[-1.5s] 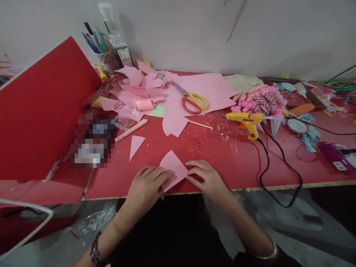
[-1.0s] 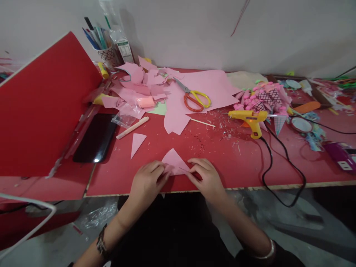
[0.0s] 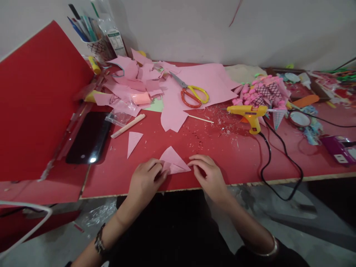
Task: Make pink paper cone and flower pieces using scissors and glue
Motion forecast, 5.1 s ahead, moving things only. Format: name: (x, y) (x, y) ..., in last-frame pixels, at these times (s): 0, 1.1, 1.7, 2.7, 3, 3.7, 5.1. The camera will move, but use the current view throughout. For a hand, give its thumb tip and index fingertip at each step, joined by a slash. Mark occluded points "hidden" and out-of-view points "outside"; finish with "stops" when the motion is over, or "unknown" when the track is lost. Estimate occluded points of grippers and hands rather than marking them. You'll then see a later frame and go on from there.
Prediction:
left hand: (166, 167)/(162, 176) (163, 167)/(160, 178) (166, 167)/(162, 174) (158, 170)/(154, 177) (159, 170)/(158, 172) (172, 186)/(173, 170) (166, 172)/(156, 180)
right hand: (195, 166)/(187, 167) (186, 167)/(187, 172) (184, 169)/(183, 167) (193, 168)/(192, 169) (200, 166)/(186, 164) (176, 195)/(174, 169) (176, 165)/(182, 171)

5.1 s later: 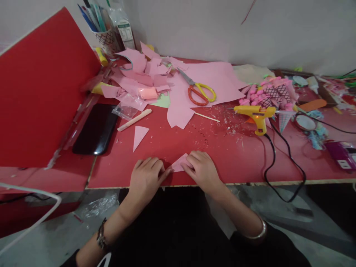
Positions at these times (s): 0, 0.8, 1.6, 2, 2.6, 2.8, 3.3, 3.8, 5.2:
pink paper cone piece: (180, 163) (178, 165) (180, 162) (181, 163) (180, 151) (178, 151) (181, 153) (176, 148) (176, 148)
yellow hot glue gun: (256, 115) (256, 115) (256, 115) (256, 115) (256, 115) (256, 115) (256, 115) (256, 114) (204, 146)
left hand: (172, 167)/(161, 175) (163, 170)/(163, 168) (164, 170)/(163, 169) (159, 172)/(164, 169) (172, 168)/(180, 157) (176, 170)/(178, 155) (182, 177)/(183, 158) (175, 172)/(176, 153) (172, 169)/(176, 152)
right hand: (182, 161)/(187, 168) (170, 168)/(180, 159) (193, 163)/(190, 157) (193, 160)/(184, 154) (185, 157)/(181, 160) (187, 151)/(183, 156) (257, 132)/(259, 133) (254, 124)/(256, 118) (212, 151)/(210, 146)

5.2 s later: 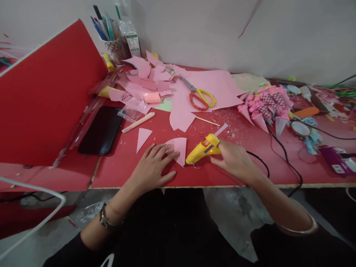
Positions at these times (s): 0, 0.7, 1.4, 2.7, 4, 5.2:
yellow hot glue gun: (205, 148) (205, 147) (206, 140) (206, 128) (254, 131) (254, 131)
left hand: (174, 171)/(178, 154) (174, 171)/(178, 154) (174, 170)/(178, 154) (173, 170)/(177, 153) (170, 169)/(174, 154) (164, 170)/(170, 154)
right hand: (212, 154)/(211, 149) (214, 152)/(212, 147) (215, 146)/(213, 142) (216, 136)/(214, 128) (202, 160)/(189, 156) (191, 158)/(179, 156)

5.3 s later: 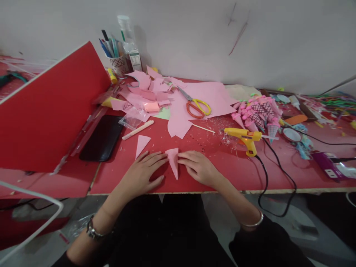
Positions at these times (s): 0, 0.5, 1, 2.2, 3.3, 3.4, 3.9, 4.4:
left hand: (162, 175)/(168, 160) (160, 173)/(169, 161) (159, 170)/(170, 161) (171, 188)/(174, 172) (163, 164)/(160, 153) (163, 162)/(158, 150) (156, 159)/(153, 147) (152, 163)/(161, 161)
right hand: (186, 165)/(176, 164) (184, 158)/(180, 149) (181, 157)/(179, 158) (177, 157)/(179, 158) (180, 156)/(185, 160) stops

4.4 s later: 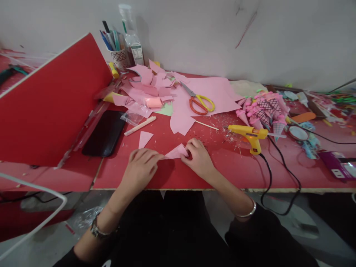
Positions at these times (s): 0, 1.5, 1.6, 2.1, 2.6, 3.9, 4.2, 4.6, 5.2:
pink paper cone piece: (177, 153) (177, 152) (176, 153) (175, 153) (178, 153) (178, 136) (176, 139) (176, 142) (180, 150)
left hand: (154, 159)/(163, 158) (157, 163)/(168, 159) (155, 163)/(167, 157) (147, 159)/(149, 156) (167, 157)/(167, 150) (171, 135)/(174, 136) (172, 137)/(176, 135) (173, 139)/(172, 136) (173, 143)/(174, 146)
right hand: (183, 153)/(188, 157) (179, 162)/(173, 154) (179, 162)/(174, 154) (179, 162)/(174, 155) (177, 157)/(168, 149) (185, 139)/(174, 130) (180, 141)/(173, 132) (179, 143)/(174, 127) (170, 148)/(174, 147)

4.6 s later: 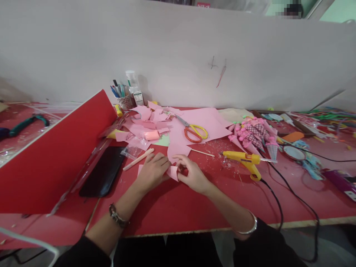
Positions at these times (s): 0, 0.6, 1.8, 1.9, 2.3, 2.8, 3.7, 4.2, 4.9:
pink paper cone piece: (174, 173) (178, 182) (182, 175) (182, 175) (183, 173) (182, 174) (165, 162) (156, 156) (156, 156)
left hand: (170, 170)/(169, 168) (171, 175)/(172, 177) (173, 173)/(165, 176) stops
right hand: (176, 175)/(170, 159) (167, 182)/(171, 180) (172, 176)/(174, 176) (172, 176)/(175, 177) (174, 174)/(177, 175) (173, 174)/(176, 175) (180, 166)/(176, 165) (178, 169)/(175, 156) (177, 156)/(174, 149)

